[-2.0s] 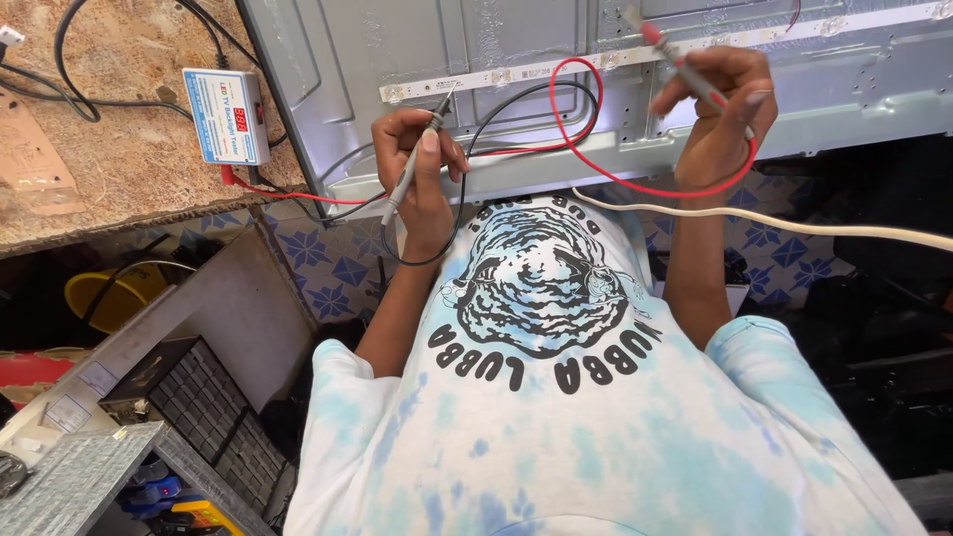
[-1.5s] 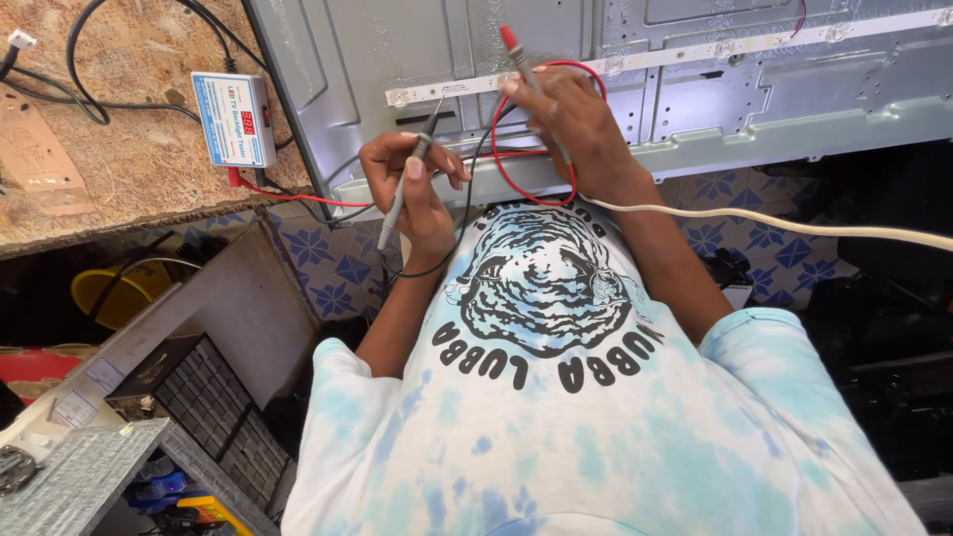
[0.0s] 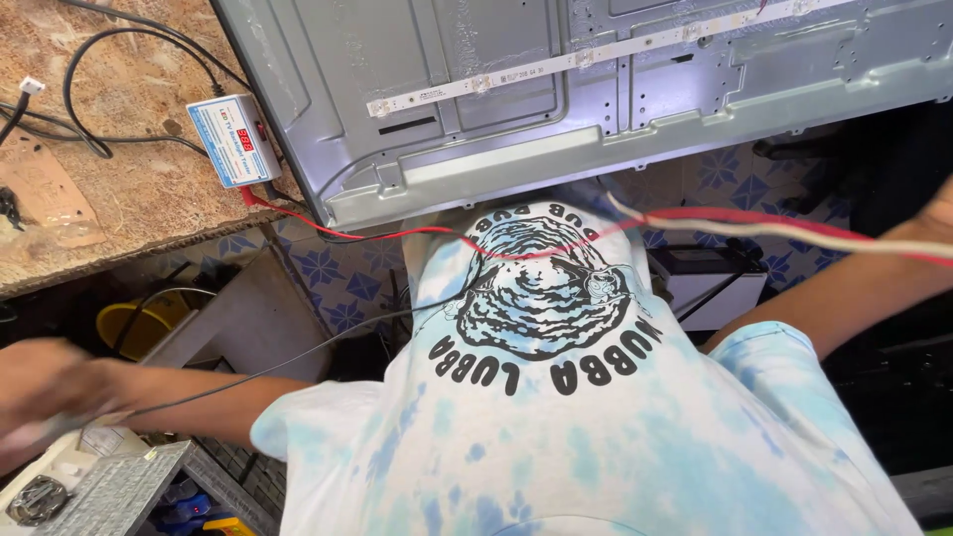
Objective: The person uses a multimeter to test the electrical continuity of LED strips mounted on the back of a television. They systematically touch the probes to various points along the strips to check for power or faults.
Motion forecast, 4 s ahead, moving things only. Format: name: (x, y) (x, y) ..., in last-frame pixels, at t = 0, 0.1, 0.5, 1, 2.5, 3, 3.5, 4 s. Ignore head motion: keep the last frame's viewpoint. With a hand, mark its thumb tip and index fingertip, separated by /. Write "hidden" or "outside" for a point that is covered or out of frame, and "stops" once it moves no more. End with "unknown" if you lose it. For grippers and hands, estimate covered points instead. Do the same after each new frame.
grey test probe with black tip: (57, 427) (83, 369) (333, 186) (417, 158) (438, 152) (443, 154) (533, 131) (536, 130)
grey test probe with red tip: hidden (929, 100) (688, 110) (607, 123) (618, 119) (622, 118) (659, 124) (651, 123)
left hand: (2, 427)/(18, 390) (122, 376)/(138, 372) (365, 164)/(376, 163) (438, 128)/(437, 123) (457, 122)/(454, 117) (463, 123)/(456, 115) (561, 114)/(552, 101) (563, 113)/(553, 97)

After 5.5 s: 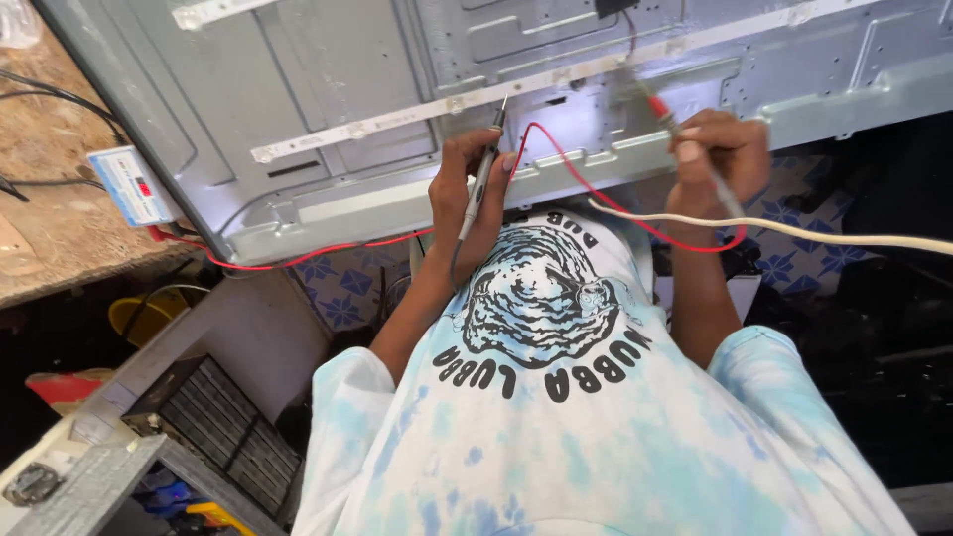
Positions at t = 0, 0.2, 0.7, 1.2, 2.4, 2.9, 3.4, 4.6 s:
grey test probe with black tip: (481, 179) (498, 177) (516, 161) (521, 155) (524, 156) (524, 159) (544, 162) (639, 120)
grey test probe with red tip: (695, 155) (816, 134) (660, 120) (648, 117) (636, 125) (635, 127) (690, 127) (740, 106)
left hand: (505, 154)/(493, 133) (523, 148)/(513, 131) (541, 131)/(530, 115) (546, 129)/(536, 114) (547, 133)/(537, 116) (546, 136)/(537, 119) (569, 134)/(562, 116) (664, 104)/(665, 86)
right hand: (685, 141)/(688, 135) (816, 110)/(820, 115) (648, 103)/(646, 102) (638, 115)/(630, 103) (627, 119)/(619, 111) (628, 121)/(619, 115) (687, 108)/(676, 117) (742, 89)/(728, 96)

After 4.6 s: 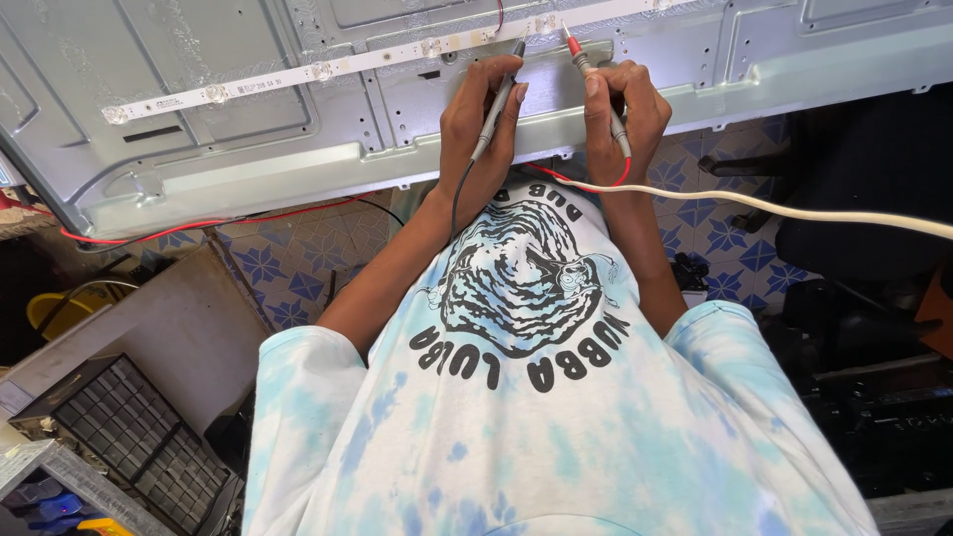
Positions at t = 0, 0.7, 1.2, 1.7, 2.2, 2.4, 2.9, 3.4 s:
grey test probe with black tip: (497, 104) (499, 106) (499, 110) (484, 124) (604, 103) (617, 88) stops
grey test probe with red tip: (600, 97) (597, 98) (598, 99) (702, 172) (762, 106) (728, 83) (724, 77) (721, 76)
left hand: (519, 88)/(520, 70) (518, 89)/(519, 71) (519, 93)/(519, 74) (507, 109)/(510, 90) (632, 82)/(634, 61) (644, 70)/(640, 53) stops
right hand: (597, 79)/(592, 88) (594, 80)/(590, 93) (592, 82)/(583, 90) (724, 168)/(718, 150) (789, 91)/(750, 93) (711, 82)/(715, 68) (713, 75)/(713, 68) (713, 72)/(714, 67)

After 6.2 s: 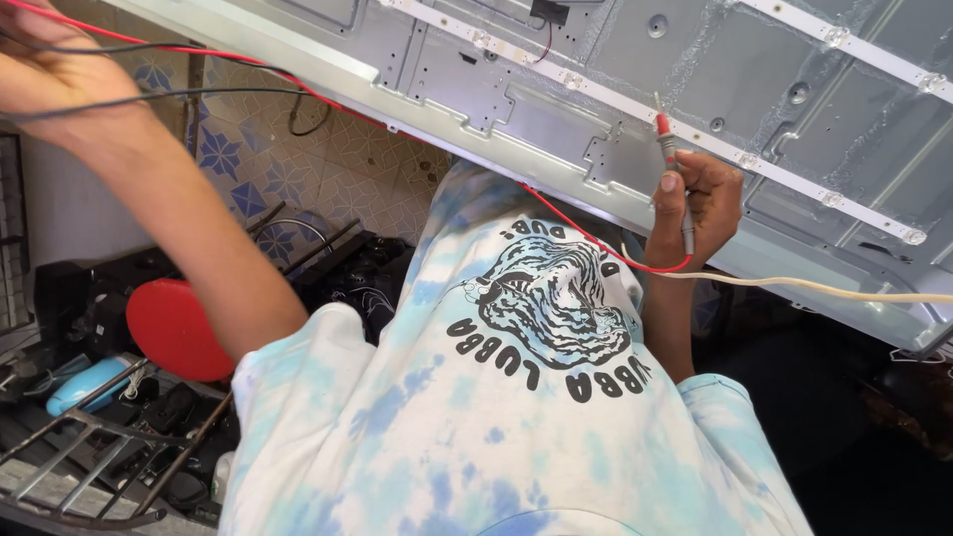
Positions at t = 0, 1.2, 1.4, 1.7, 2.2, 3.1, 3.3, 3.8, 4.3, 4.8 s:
grey test probe with black tip: hidden (616, 169) (672, 190) (692, 187) (692, 182) (691, 178) (693, 178) (680, 173) (701, 210) (787, 230)
grey test probe with red tip: (675, 182) (851, 303) (805, 279) (760, 235) (765, 236) (767, 235) (767, 235) (762, 237) (839, 363) (848, 282)
right hand: (673, 176)/(680, 163) (863, 296)/(857, 291) (812, 267)/(819, 264) (754, 227)/(766, 221) (761, 225)/(761, 221) (765, 224)/(763, 219) (763, 223)/(762, 219) (761, 227)/(759, 218) (858, 372)/(845, 349) (852, 271)/(847, 264)

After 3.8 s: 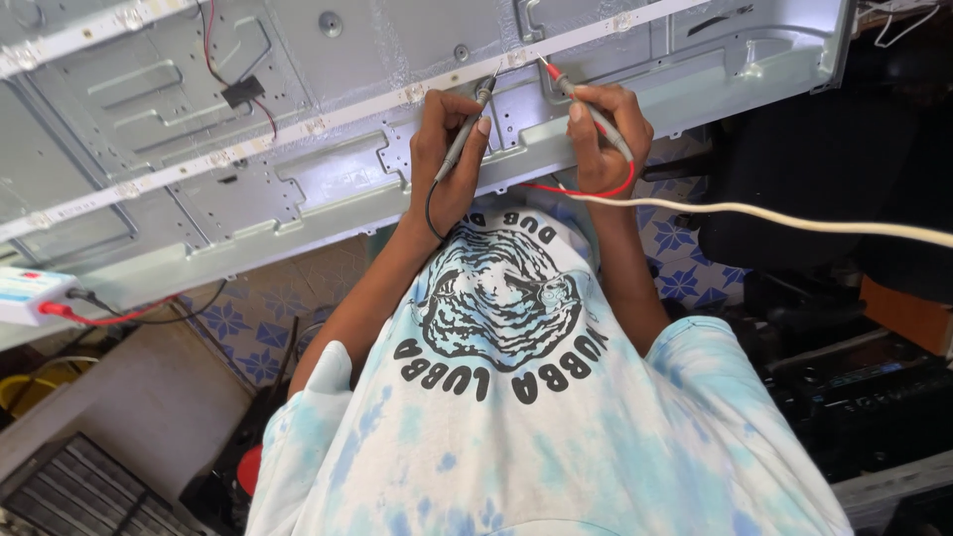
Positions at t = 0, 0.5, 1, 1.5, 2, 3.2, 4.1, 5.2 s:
grey test probe with black tip: (465, 131) (505, 150) (600, 96) stops
grey test probe with red tip: (593, 112) (760, 159) (716, 73) (713, 70) (710, 75) (709, 75) stops
left hand: (483, 118)/(476, 119) (526, 143)/(519, 128) (619, 84)/(614, 69) (615, 93)/(614, 82) (617, 89)/(616, 82) (617, 88)/(614, 80) (620, 88)/(623, 84) (620, 86)/(618, 79)
right hand: (581, 107)/(579, 95) (779, 157)/(759, 138) (709, 63)/(705, 56) (712, 58)/(699, 57) (705, 62)/(692, 63) (703, 65)/(690, 69) (700, 67)/(687, 68) (696, 67)/(682, 71)

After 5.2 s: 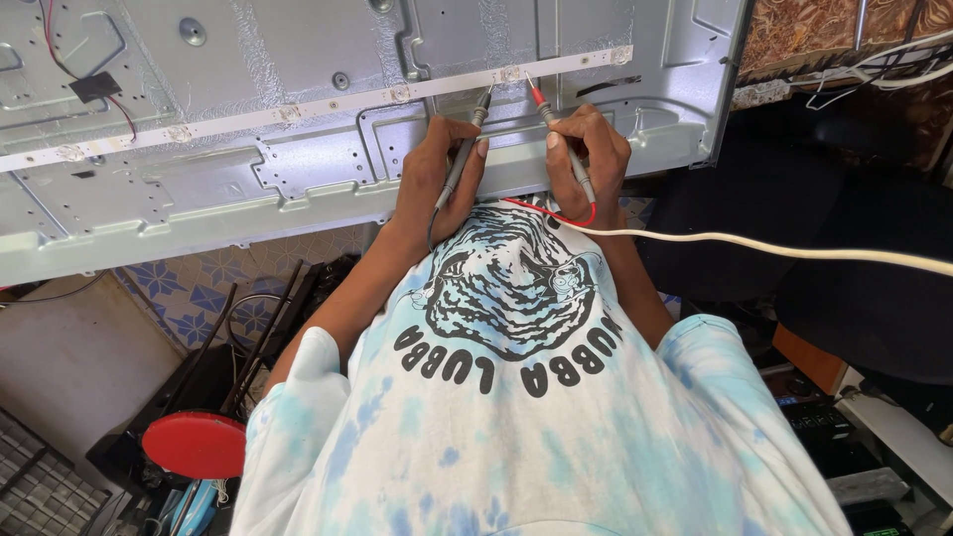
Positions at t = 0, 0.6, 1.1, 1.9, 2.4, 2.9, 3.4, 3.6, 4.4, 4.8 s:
grey test probe with black tip: (463, 152) (461, 152) (459, 150) (459, 150) (458, 150) (460, 152) (555, 133) (556, 126) (558, 121) (562, 120)
grey test probe with red tip: (564, 143) (564, 144) (563, 143) (561, 143) (562, 145) (574, 141) (658, 135) (660, 136) (657, 137) (663, 126)
left hand: (478, 141)/(477, 133) (475, 141)/(475, 132) (474, 139)/(473, 131) (474, 139)/(474, 134) (473, 139)/(473, 134) (476, 139)/(477, 133) (575, 131)/(571, 120) (579, 123)/(574, 112) stops
right hand: (556, 133)/(548, 132) (555, 135)/(548, 134) (555, 133)/(548, 132) (551, 135)/(544, 135) (551, 135)/(544, 132) (568, 130)/(558, 126) (663, 120)/(656, 122) (663, 123)/(656, 122) (660, 123)/(652, 121) (664, 120)/(674, 96)

